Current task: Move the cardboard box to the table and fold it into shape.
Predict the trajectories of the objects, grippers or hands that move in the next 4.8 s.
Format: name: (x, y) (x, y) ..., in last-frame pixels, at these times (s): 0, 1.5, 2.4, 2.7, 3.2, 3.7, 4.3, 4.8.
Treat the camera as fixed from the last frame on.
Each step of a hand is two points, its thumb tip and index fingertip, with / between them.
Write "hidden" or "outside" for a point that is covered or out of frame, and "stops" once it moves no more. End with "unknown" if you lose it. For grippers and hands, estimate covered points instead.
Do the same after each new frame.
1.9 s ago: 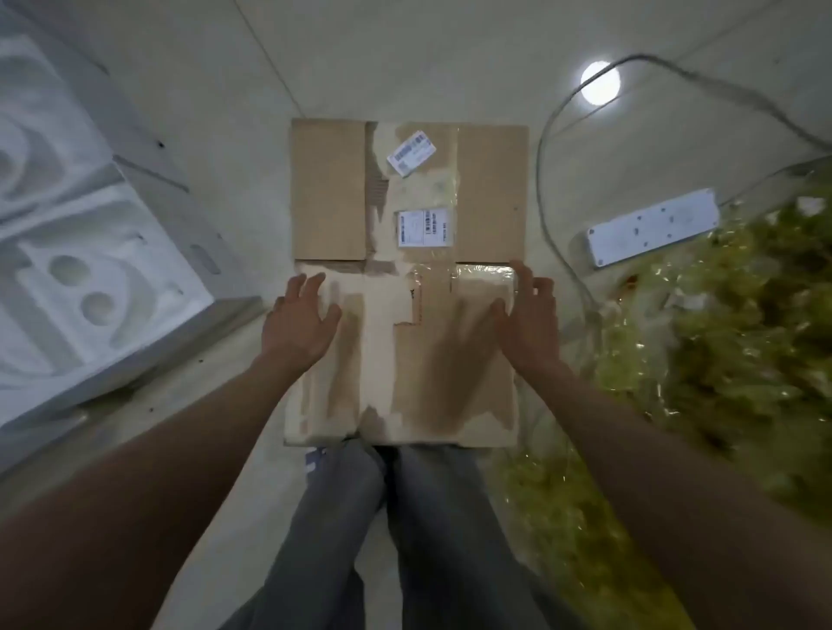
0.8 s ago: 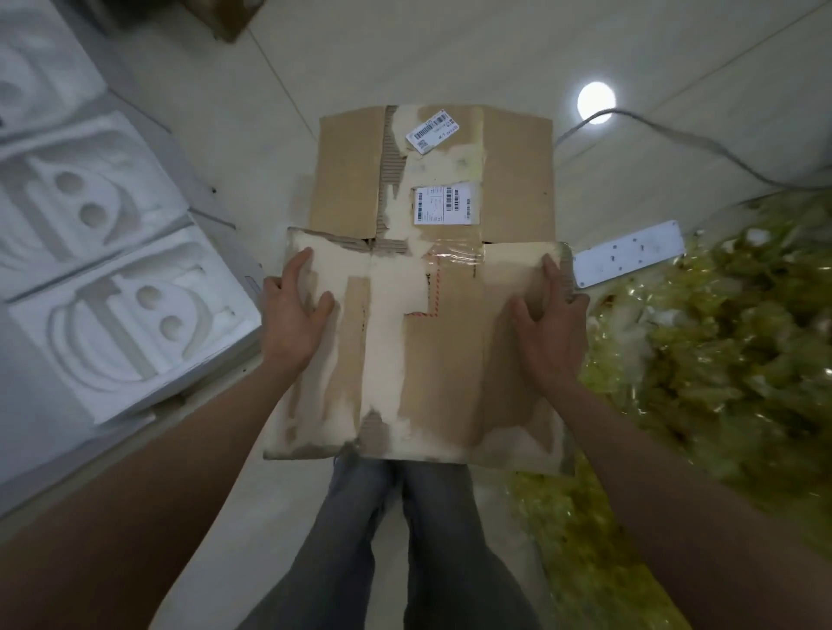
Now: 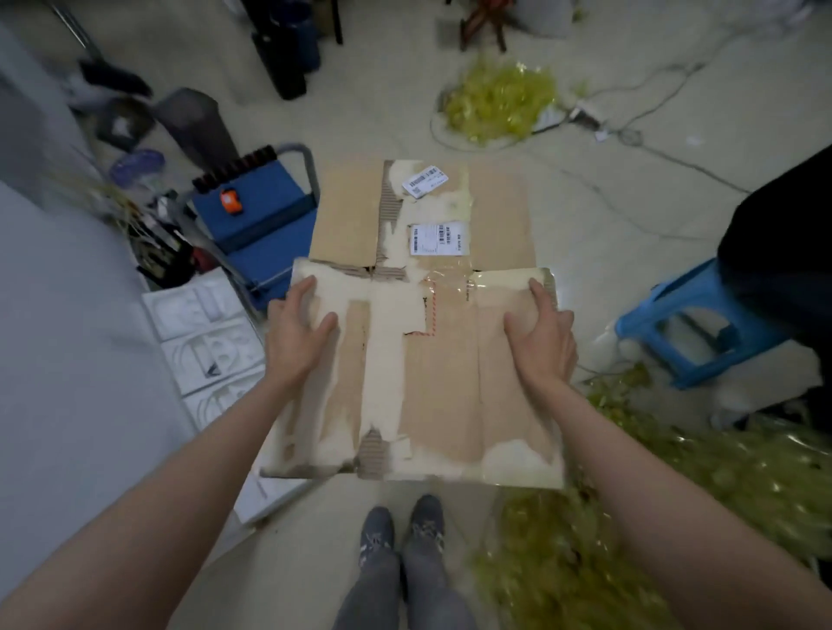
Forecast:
small brown cardboard box with shipping labels: (419, 318) outside outside outside outside outside outside outside
left hand: (332, 311)/(311, 278) outside outside outside outside outside outside outside
right hand: (511, 312)/(537, 282) outside outside outside outside outside outside outside

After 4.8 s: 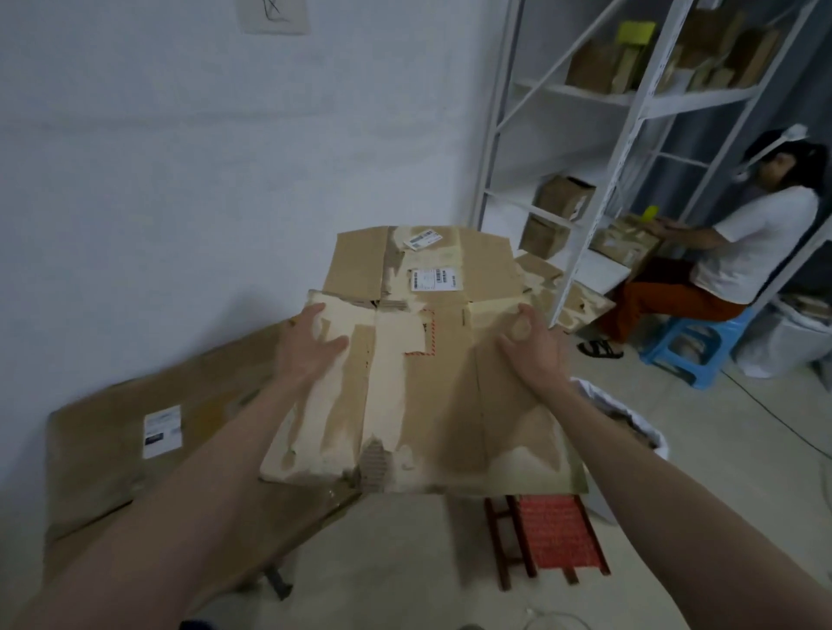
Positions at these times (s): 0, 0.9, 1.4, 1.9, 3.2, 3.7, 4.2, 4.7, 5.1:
small brown cardboard box with shipping labels: (424, 344) (364, 322) (323, 342) (300, 368) stops
left hand: (346, 337)/(323, 307) (318, 343)/(289, 330) (285, 371)/(251, 360) (262, 397)/(229, 382) (337, 392)/(319, 379) (336, 389)/(317, 378) (357, 370)/(340, 376) (366, 353)/(343, 367) (345, 363)/(332, 356)
right hand: (499, 335)/(521, 308) (403, 299)/(406, 278) (361, 321)/(364, 302) (354, 355)/(349, 334) (416, 357)/(409, 349) (378, 363)/(371, 360) (369, 358)/(362, 373) (361, 358)/(355, 367) (361, 365)/(357, 367)

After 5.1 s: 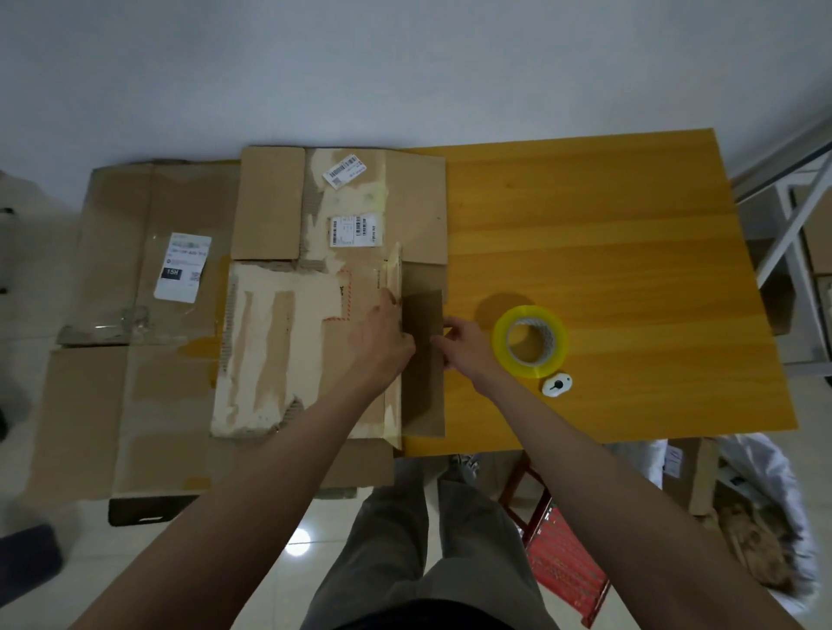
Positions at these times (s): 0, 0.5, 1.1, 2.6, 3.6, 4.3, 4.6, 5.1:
small brown cardboard box with shipping labels: (335, 288) (377, 273) (496, 158) (559, 174) (559, 184) (543, 176) stops
left hand: (404, 332)/(394, 303) (362, 250)/(345, 193) (339, 98)/(295, 54) (449, 117)/(430, 85) (517, 201)/(539, 7) (522, 188)/(503, 103) (512, 138)/(496, 30) (594, 156)/(559, 96)
right hand: (433, 337)/(430, 329) (485, 305)/(480, 310) (747, 191)/(745, 203) (773, 121)/(757, 78) (791, 121)/(787, 108) (695, 99)/(653, 93) (614, 184)/(611, 139) (611, 184)/(611, 139)

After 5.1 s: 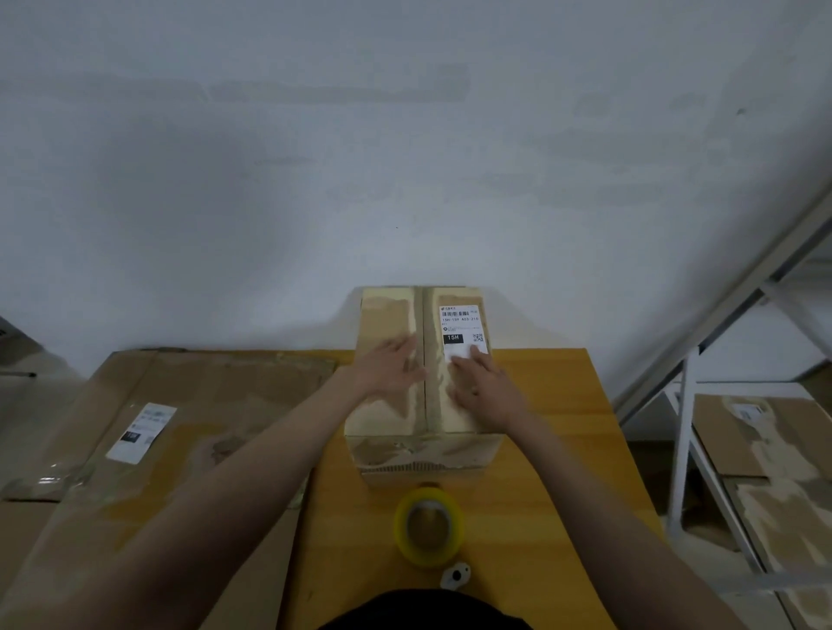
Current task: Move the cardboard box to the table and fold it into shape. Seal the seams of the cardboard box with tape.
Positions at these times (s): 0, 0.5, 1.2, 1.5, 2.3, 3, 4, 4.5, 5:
yellow roll of packing tape: (428, 526) (428, 526) (428, 526) (428, 526) (428, 525) (398, 575) (435, 476) (458, 388) (442, 325)
left hand: (428, 369)/(413, 331) (429, 382)/(415, 340) (394, 442)/(388, 401) (382, 535)/(378, 499) (363, 556)/(360, 529) (366, 553)/(370, 545) (398, 408)/(401, 414) (437, 296)/(427, 295) (427, 260)/(419, 257)
right hand: (450, 387)/(454, 357) (451, 380)/(451, 357) (464, 427)/(457, 394) (458, 517)/(455, 480) (425, 559)/(416, 543) (411, 600)/(413, 564) (430, 476)/(434, 452) (451, 358)/(456, 361) (427, 304)/(428, 316)

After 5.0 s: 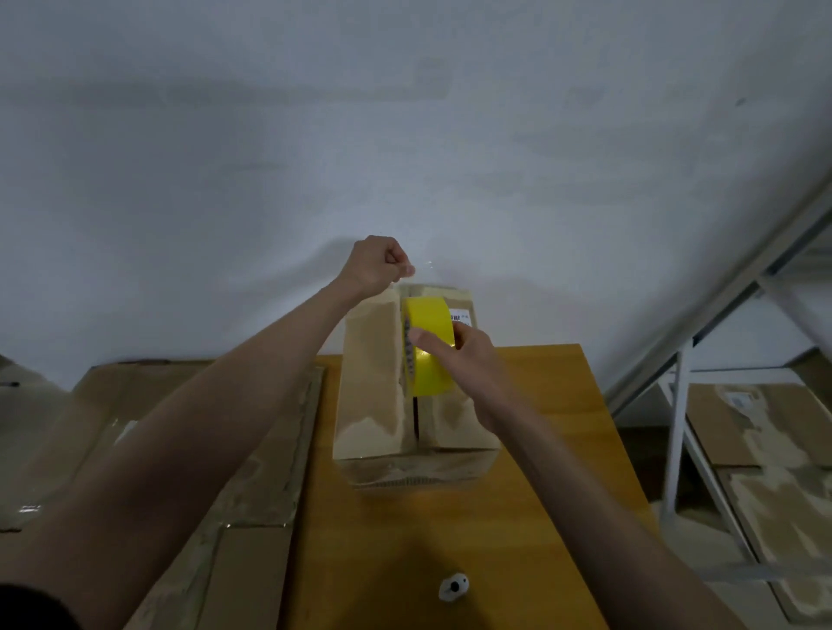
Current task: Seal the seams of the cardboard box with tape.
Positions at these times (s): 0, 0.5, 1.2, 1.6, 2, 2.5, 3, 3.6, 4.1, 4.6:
small brown cardboard box with shipping labels: (413, 387) (413, 387) (414, 380) (423, 415) (422, 442) (419, 443) (418, 439) (423, 446) (432, 460) (449, 481)
yellow roll of packing tape: (429, 346) (418, 325) (414, 323) (428, 348) (404, 385) (396, 385) (398, 382) (389, 384) (404, 401) (411, 427)
left hand: (412, 271)/(404, 268) (409, 274)/(402, 273) (408, 289)/(402, 292) (383, 315)/(379, 323) (353, 353)/(342, 362) (351, 358)/(337, 368) (354, 351)/(359, 349) (352, 351)/(350, 359) (365, 375)/(363, 380) (378, 409)/(376, 416)
right hand: (411, 327)/(414, 337) (407, 306)/(409, 315) (393, 320)/(418, 309) (424, 351)/(443, 317) (402, 400)/(417, 357) (393, 403)/(409, 355) (395, 400)/(412, 352) (385, 403)/(397, 359) (402, 426)/(423, 395) (413, 446)/(427, 418)

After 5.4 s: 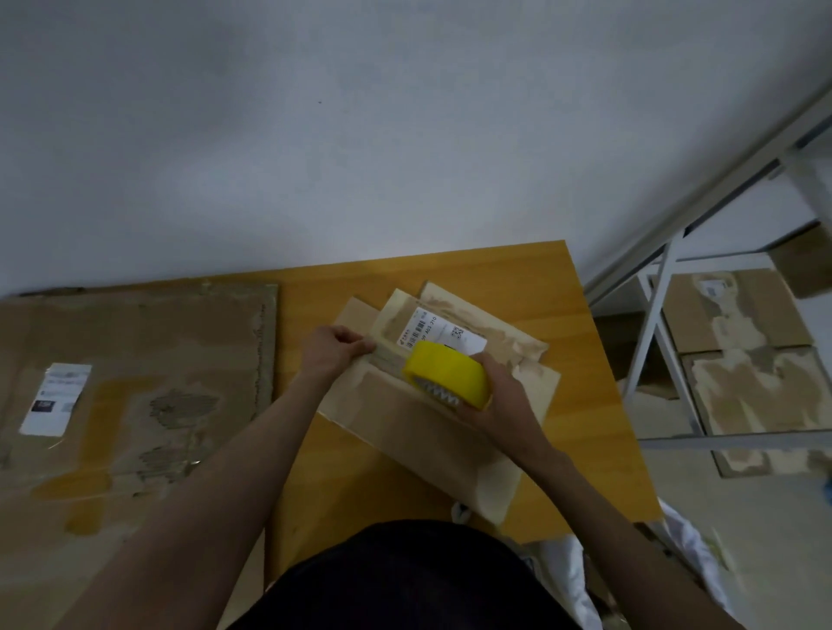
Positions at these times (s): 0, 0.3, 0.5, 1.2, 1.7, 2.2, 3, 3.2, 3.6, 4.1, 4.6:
small brown cardboard box with shipping labels: (439, 403) (439, 404) (439, 402) (452, 408) (448, 412) (438, 382) (449, 389) (441, 377) (434, 369) (427, 369) (426, 370)
yellow roll of packing tape: (447, 378) (448, 384) (452, 387) (507, 424) (510, 431) (529, 427) (552, 444) (540, 430) (568, 465) (517, 450) (516, 458)
left hand: (376, 344)/(363, 346) (373, 348)/(359, 334) (395, 389)/(380, 344) (416, 410)/(409, 357) (465, 445)/(452, 385) (450, 413)/(433, 347) (516, 473)/(484, 380) (503, 462)/(477, 370) (490, 450)/(469, 367) (481, 441)/(476, 385) (478, 454)/(474, 390)
right hand: (449, 400)/(461, 364) (451, 404)/(461, 364) (454, 406)/(469, 364) (506, 442)/(524, 394) (504, 451)/(529, 422) (510, 440)/(536, 422) (526, 455)/(560, 430) (519, 443)/(549, 423) (548, 473)/(570, 444) (515, 469)/(529, 447) (466, 527)/(477, 508)

